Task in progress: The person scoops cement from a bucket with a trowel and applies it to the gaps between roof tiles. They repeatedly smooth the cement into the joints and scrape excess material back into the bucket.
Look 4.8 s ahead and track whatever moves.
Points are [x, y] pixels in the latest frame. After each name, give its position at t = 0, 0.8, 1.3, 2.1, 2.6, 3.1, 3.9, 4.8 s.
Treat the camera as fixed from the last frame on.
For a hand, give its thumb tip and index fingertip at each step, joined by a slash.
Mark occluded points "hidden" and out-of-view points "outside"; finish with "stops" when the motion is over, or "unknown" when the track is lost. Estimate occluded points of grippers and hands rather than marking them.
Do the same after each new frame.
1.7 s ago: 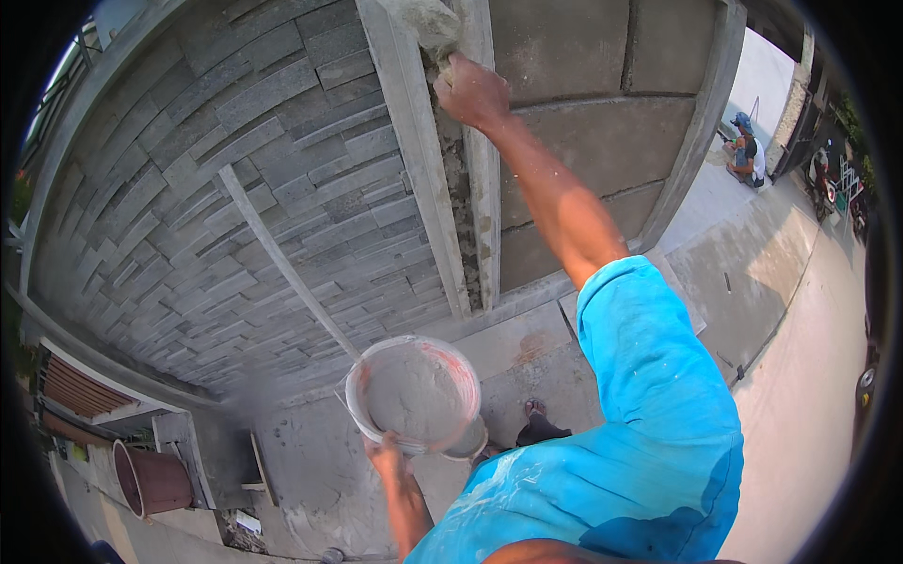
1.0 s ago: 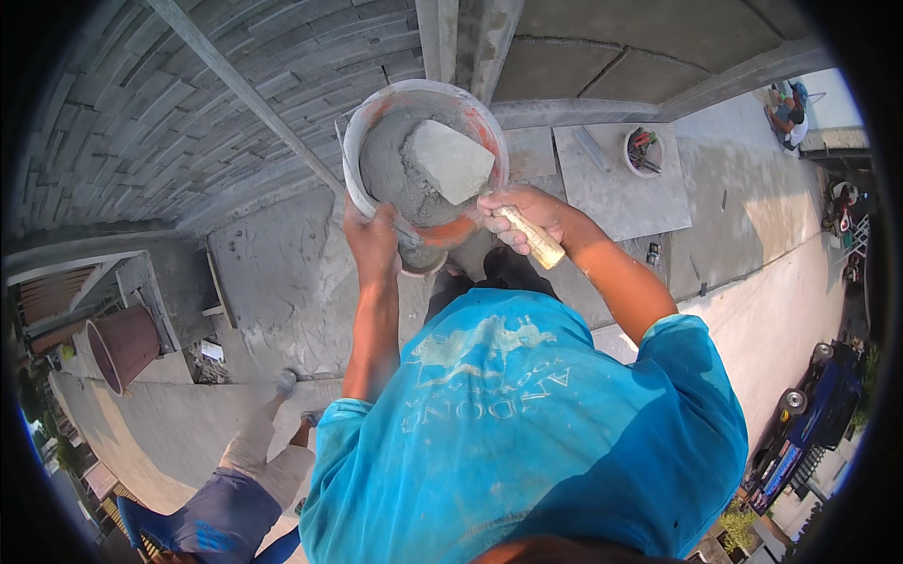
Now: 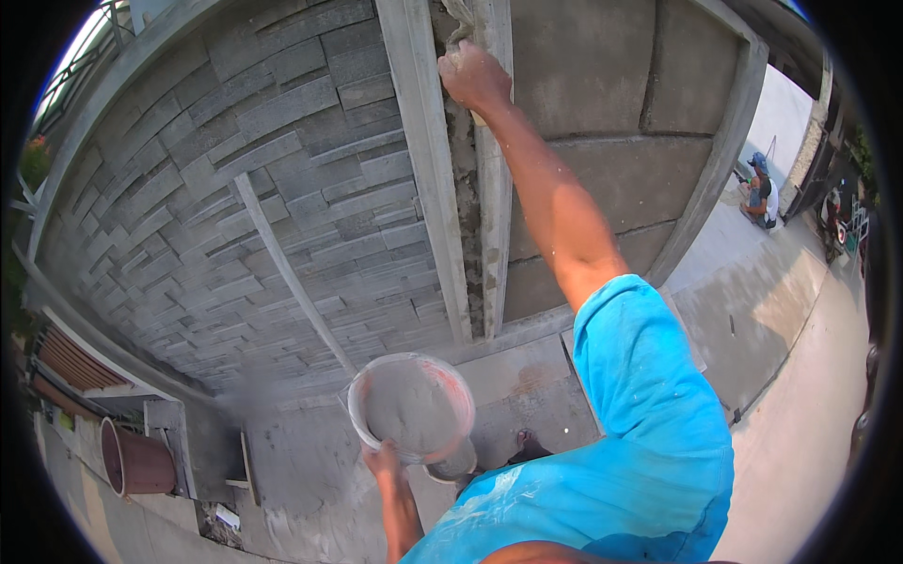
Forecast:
steel trowel with wooden handle: [460, 28] [506, 390] [536, 122] [522, 351] [494, 384] [562, 386] [623, 488] [650, 395]
whitish-red bucket of light grey mortar: [411, 407] [450, 369] [425, 400] [423, 417] [472, 404] [530, 395] [600, 375] [596, 379]
left hand: [393, 443]/[372, 426] [426, 407]/[408, 385] [402, 438]/[384, 420] [403, 446]/[391, 431] [446, 432]/[435, 414] [498, 419]/[477, 406] [585, 389]/[572, 379] [414, 195]/[400, 189]
right hand: [452, 62]/[469, 62] [513, 388]/[520, 399] [498, 148]/[491, 151] [525, 378]/[530, 376] [516, 425]/[514, 415] [578, 411]/[580, 406] [611, 499]/[616, 502] [643, 414]/[646, 411]

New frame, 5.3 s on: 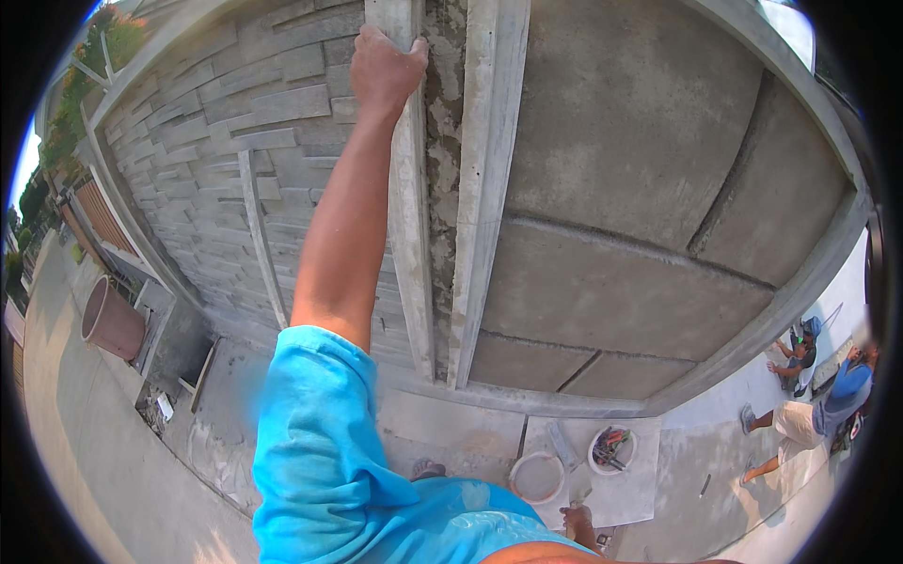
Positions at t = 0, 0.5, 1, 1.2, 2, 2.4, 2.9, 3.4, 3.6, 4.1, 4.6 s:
steel trowel with wooden handle: [578, 493] [551, 507] [585, 344] [573, 226] [549, 118] [534, 218] [508, 335] [510, 318] [529, 401] [462, 455] [446, 434]
left hand: [422, 44]/[377, 37] [427, 43]/[386, 36] [422, 40]/[384, 36] [402, 60]/[378, 51] [327, 402]/[329, 403] [335, 411]/[337, 411] [346, 510]/[348, 510] [342, 560]/outside [350, 534]/[361, 538] [371, 517]/[375, 519] [378, 462]/[380, 460]
right hand: [557, 511]/[563, 512] [539, 512]/[540, 516] [563, 383]/[576, 375] [594, 273]/[606, 261] [591, 109]/[602, 92] outside [537, 309]/[544, 291] [522, 343]/[535, 335] [533, 416]/[542, 406] [472, 457]/[477, 447] [457, 435]/[461, 428]

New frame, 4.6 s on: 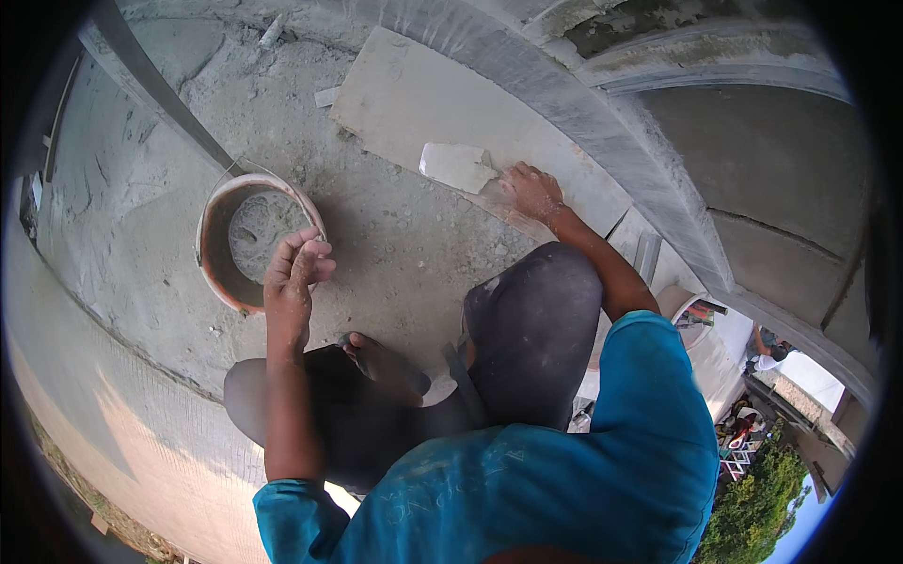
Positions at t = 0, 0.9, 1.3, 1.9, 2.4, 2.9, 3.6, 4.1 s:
steel trowel with wooden handle: [477, 172] [528, 124] [658, 95] [476, 195] [387, 214] [460, 220] [418, 239] [542, 150]
whitish-red bucket of dark wet cement: [257, 243] [257, 243] [263, 241] [337, 251] [375, 232] [383, 240] [383, 238] [392, 233]
left hand: [309, 246]/[316, 235] [202, 279]/[196, 288] [239, 273]/[240, 266] [303, 267]/[293, 243] [350, 241]/[345, 222] [346, 226]/[356, 216] [335, 235]/[351, 231] [329, 228]/[330, 220]
right hand: [503, 183]/[510, 170] [556, 153]/[565, 137] [683, 139]/[675, 139] [519, 225]/[528, 191] [425, 230]/[418, 218] [470, 236]/[475, 231] [430, 230]/[430, 249] [560, 192]/[563, 173]

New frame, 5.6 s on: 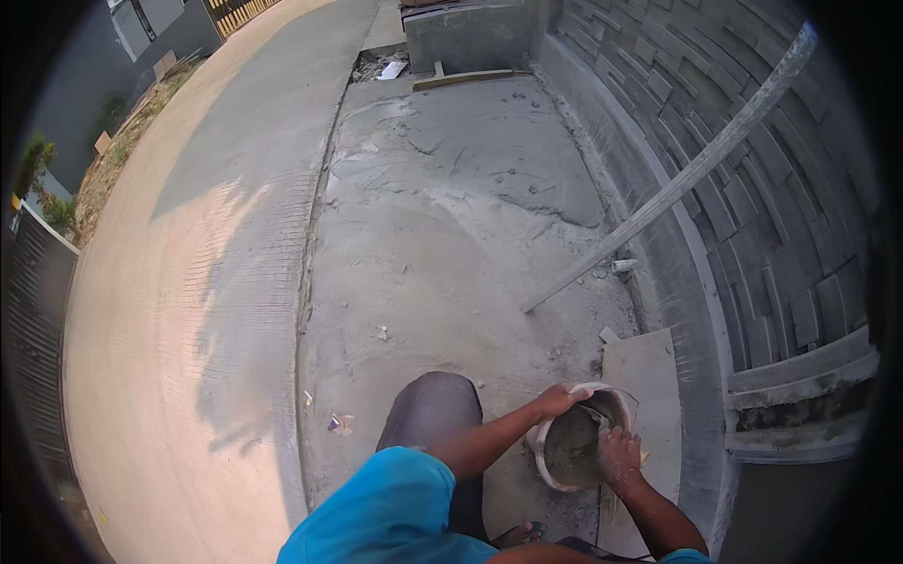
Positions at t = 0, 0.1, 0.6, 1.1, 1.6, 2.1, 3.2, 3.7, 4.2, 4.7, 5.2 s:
steel trowel with wooden handle: [602, 423] [595, 445] [590, 439] [589, 468] [599, 471] [632, 421] [567, 437] [577, 482] [576, 467] [577, 465] [628, 470]
left hand: [590, 389]/[587, 393] [593, 389]/[590, 393] [596, 396]/[598, 392] [586, 401]/[585, 402] [578, 398]/[578, 400] [586, 390]/[587, 393] [567, 383]/[569, 389] [569, 377]/[569, 376] [562, 390]/[569, 376] [561, 396]/[573, 381] [571, 412]/[587, 394]
right hand: [603, 446]/[607, 438] [603, 472]/[609, 455] [598, 458]/[601, 450] [587, 482]/[590, 485] [604, 471]/[596, 487] [639, 456]/[639, 439] [584, 447]/[576, 443] [580, 499]/[566, 493] [574, 504]/[582, 491] [568, 499]/[575, 491] [631, 507]/[639, 497]

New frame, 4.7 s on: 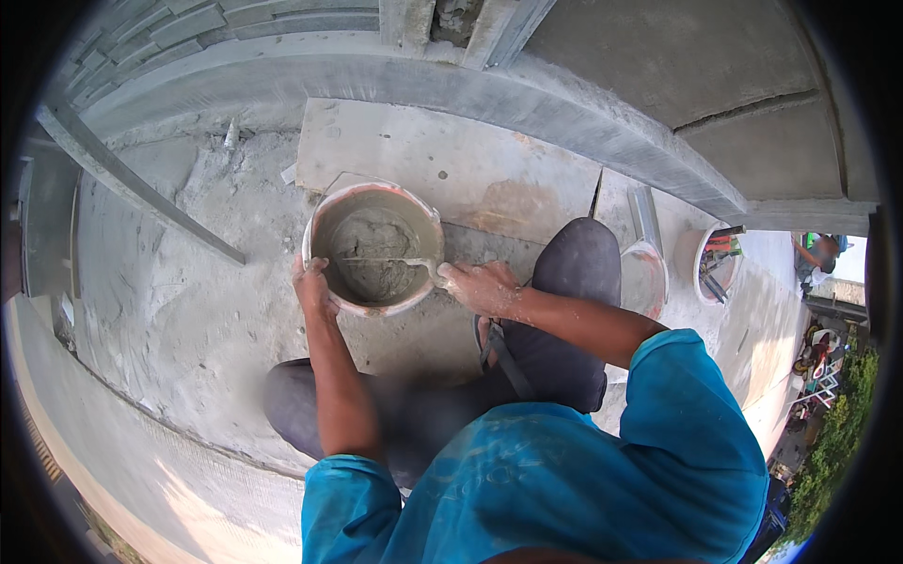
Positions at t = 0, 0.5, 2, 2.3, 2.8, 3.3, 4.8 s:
steel trowel with wooden handle: [416, 264] [437, 219] [438, 246] [420, 179] [443, 246] [532, 238] [449, 222]
left hand: [325, 263]/[318, 241] [336, 268]/[325, 240] [327, 239]/[334, 236] [312, 236]/[316, 236] [303, 274]/[310, 273] [296, 277]/[303, 275] [308, 265]/[300, 279]
right hand: [452, 289]/[452, 272] [489, 232]/[484, 214] [473, 248]/[469, 228] [463, 236]/[459, 204] [475, 245]/[463, 226] [548, 261]/[536, 241] [492, 233]/[486, 207]

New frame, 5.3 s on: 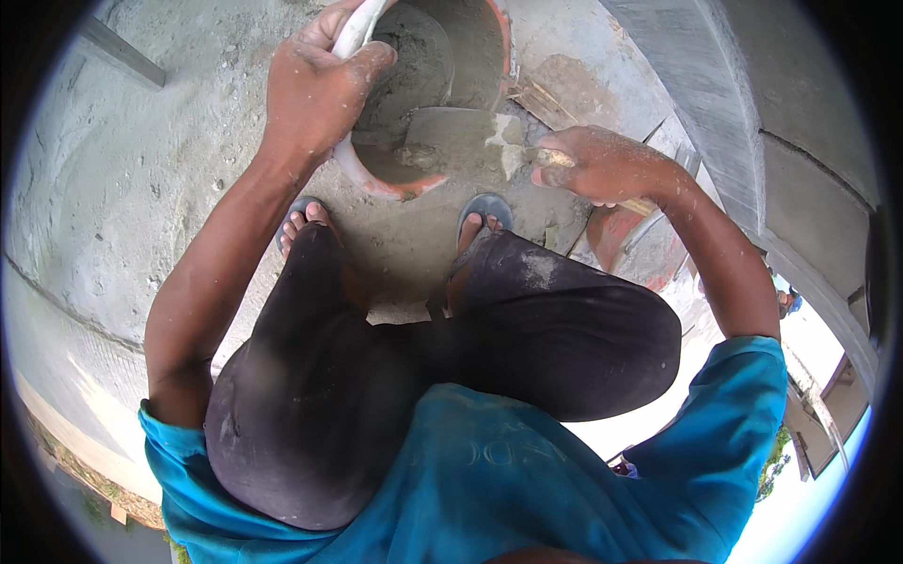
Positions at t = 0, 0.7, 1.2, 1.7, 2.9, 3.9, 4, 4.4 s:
steel trowel with wooden handle: [504, 149] [453, 145] [458, 92] [482, 118] [390, 95] [583, 93] [574, 107] [479, 96]
whitish-red bucket of dark wet cement: [423, 85] [418, 83] [411, 69] [450, 84] [606, 116] [406, 65] [419, 69] [450, 82]
left hand: [392, 49]/[378, 16] [391, 11]/[390, 2] outside/[359, 3] [432, 38]/[412, 64] unknown
right hand: [551, 176]/[552, 176] [496, 153]/[490, 151] [535, 122]/[520, 96] [524, 134]/[529, 115] [391, 132]/[390, 131] [621, 126]/[632, 103] [619, 133]/[630, 111] [515, 115]/[521, 96]

